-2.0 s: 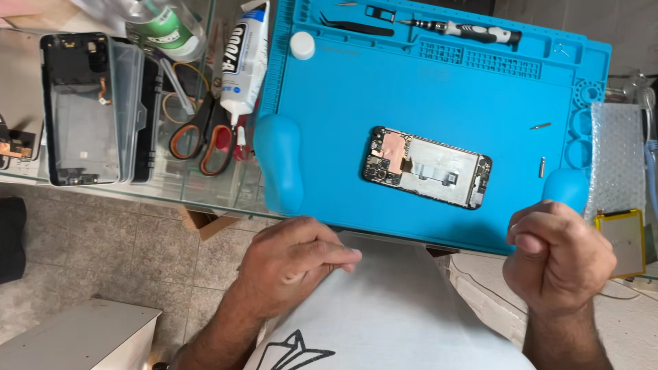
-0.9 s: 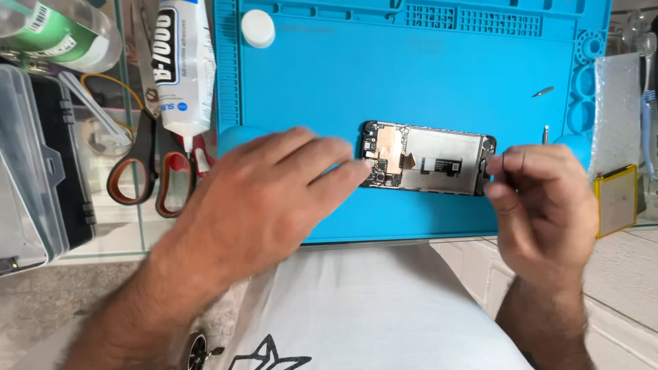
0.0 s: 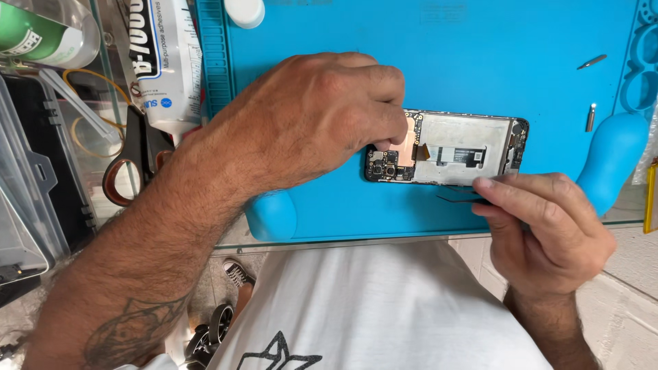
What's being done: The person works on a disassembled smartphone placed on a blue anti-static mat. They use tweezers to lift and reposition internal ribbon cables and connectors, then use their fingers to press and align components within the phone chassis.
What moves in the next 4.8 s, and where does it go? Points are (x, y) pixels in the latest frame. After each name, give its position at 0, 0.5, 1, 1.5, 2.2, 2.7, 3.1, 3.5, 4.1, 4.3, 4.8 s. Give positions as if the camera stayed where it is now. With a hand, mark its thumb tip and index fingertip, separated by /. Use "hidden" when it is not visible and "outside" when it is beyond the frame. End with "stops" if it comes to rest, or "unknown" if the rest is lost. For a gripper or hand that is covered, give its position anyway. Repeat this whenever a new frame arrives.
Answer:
black curved tweezers: (473, 197) (418, 169) (405, 159) (399, 160) (397, 155) (463, 163) (415, 120) (392, 115) (389, 121) (393, 116) (393, 117)
disassembled smartphone: (446, 148) (446, 145) (444, 145) (441, 142) (433, 138) (431, 145) (422, 147) (417, 144) stops
left hand: (384, 120)/(379, 139) (397, 137)/(385, 133) (394, 144)/(387, 129) (394, 146)/(382, 130) (361, 121)/(367, 120) (345, 122)/(348, 140) (377, 198)/(358, 152) (384, 196)/(368, 145) (383, 186)/(367, 152) (390, 189)/(373, 156) (387, 191)/(365, 178)
right hand: (474, 201)/(483, 188) (431, 171)/(441, 165) (424, 161)/(432, 163) (418, 162)/(429, 162) (418, 159)/(431, 155) (480, 171)/(496, 155) (447, 142)/(443, 104) (424, 130)/(418, 102) (428, 136)/(417, 109) stops

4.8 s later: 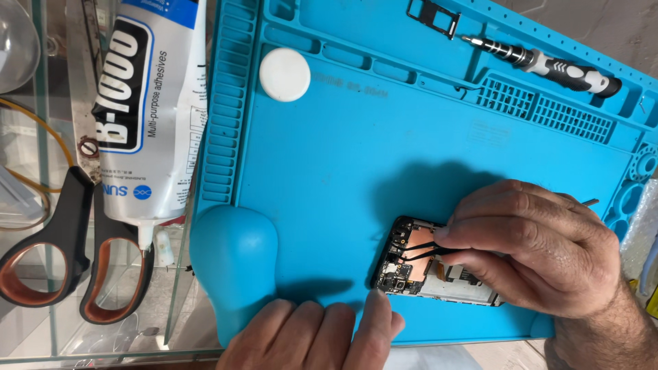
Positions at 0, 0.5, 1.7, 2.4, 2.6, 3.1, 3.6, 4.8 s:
left hand: (408, 328)/(381, 300) (407, 304)/(398, 268) (404, 305)/(403, 271) (407, 302)/(406, 270) (408, 305)/(406, 272) (410, 298)/(407, 267) (407, 307)/(408, 271) (408, 302)/(407, 270)

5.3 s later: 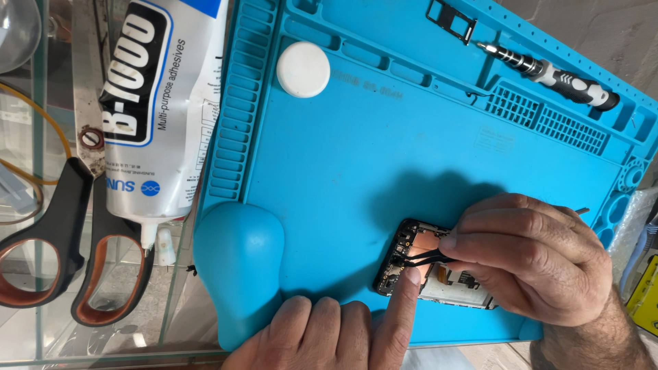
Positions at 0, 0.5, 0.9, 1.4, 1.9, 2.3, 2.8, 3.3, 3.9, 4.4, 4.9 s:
black curved tweezers: (437, 256) (437, 256) (436, 257) (439, 262) (445, 249) (444, 239) (446, 234) (456, 222) (483, 181) (471, 172) (477, 167)
disassembled smartphone: (439, 267) (439, 267) (438, 267) (438, 268) (447, 268) (453, 272) stops
left hand: (410, 305)/(411, 276) (410, 307)/(412, 276) (410, 306)/(411, 275) (410, 315)/(412, 275) (408, 313)/(392, 279) (406, 312)/(407, 271) (387, 305)/(405, 273) (411, 328)/(403, 281) (417, 334)/(398, 277) (413, 328)/(397, 274) (396, 341)/(384, 341)
right hand: (462, 267)/(453, 245) (459, 262)/(452, 241) (465, 270)/(455, 245) (467, 269)/(458, 247) (470, 259)/(473, 232) (469, 258)/(470, 232) (467, 255)/(469, 228) (476, 248)/(479, 223) (503, 205)/(514, 192) (504, 200)/(514, 183) outside

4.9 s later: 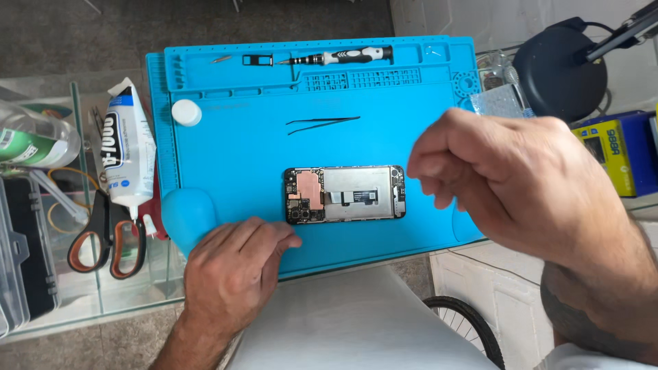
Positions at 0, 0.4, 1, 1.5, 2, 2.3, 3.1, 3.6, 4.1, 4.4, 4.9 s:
left hand: (299, 237)/(289, 238) (309, 269)/(259, 277) (319, 260)/(317, 249) (417, 234)/(392, 174) (414, 230)/(390, 182) (414, 232)/(393, 179) (415, 230)/(399, 180) (413, 221)/(392, 183) (406, 222)/(387, 184) (402, 220)/(383, 185) (399, 214)/(385, 173)
right hand: (437, 149)/(425, 169) (486, 203)/(473, 226) (461, 199)/(467, 206) (430, 174)/(423, 173) (426, 186)/(416, 179) (428, 184)/(419, 178) (415, 180)/(415, 173) (408, 175)/(400, 173) (407, 172)/(394, 174) (411, 171)/(400, 174) (416, 183)/(414, 172)

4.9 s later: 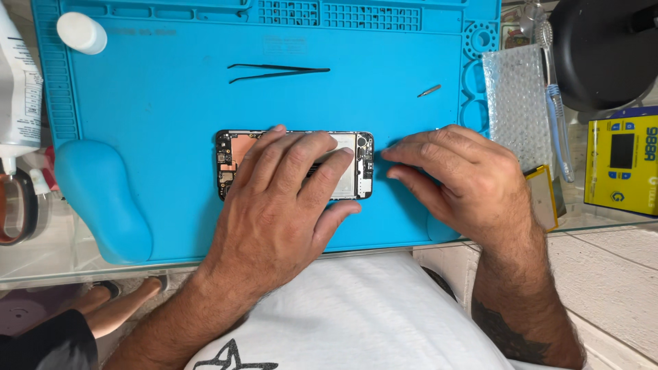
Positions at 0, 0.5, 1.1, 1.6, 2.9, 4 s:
left hand: (360, 204)/(348, 151) (373, 202)/(346, 143) (372, 210)/(335, 131) (366, 208)/(334, 138) (363, 206)/(349, 157) (367, 209)/(349, 155)
right hand: (388, 168)/(388, 153) (403, 155)/(381, 153) (377, 147)/(358, 155) (369, 149)/(354, 152) (394, 150)/(371, 152) (383, 156)/(373, 155)

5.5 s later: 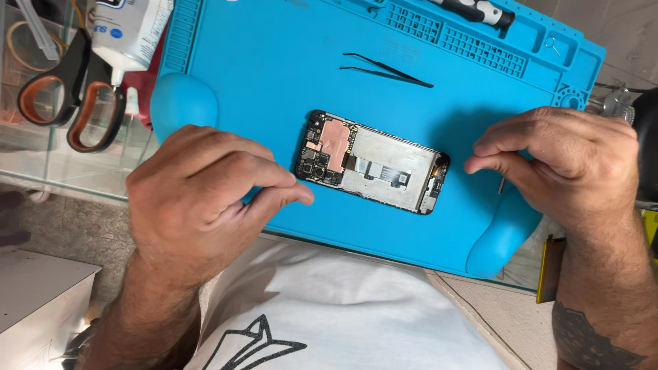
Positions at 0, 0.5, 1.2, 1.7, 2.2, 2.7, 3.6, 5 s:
disassembled smartphone: (372, 162) (355, 160) (373, 169) (373, 164) (330, 162) (361, 158) (404, 177) (386, 161)
ribbon cable with orange connector: (374, 171) (374, 171) (374, 171) (374, 171) (394, 174) (413, 178) (441, 190) (448, 191)
left hand: (325, 185)/(291, 189) (345, 186)/(343, 117) (331, 196)/(345, 135) (348, 205)/(349, 94) (342, 190)/(346, 84) (342, 196)/(371, 112) (415, 154)/(387, 169) (436, 182)/(415, 190)
right hand: (462, 165)/(475, 157) (431, 195)/(436, 173) (558, 338)/(566, 361) (452, 234)/(456, 227) (352, 163)/(348, 164) (437, 178)/(431, 181) (474, 188)/(475, 194) (474, 191)/(469, 198)

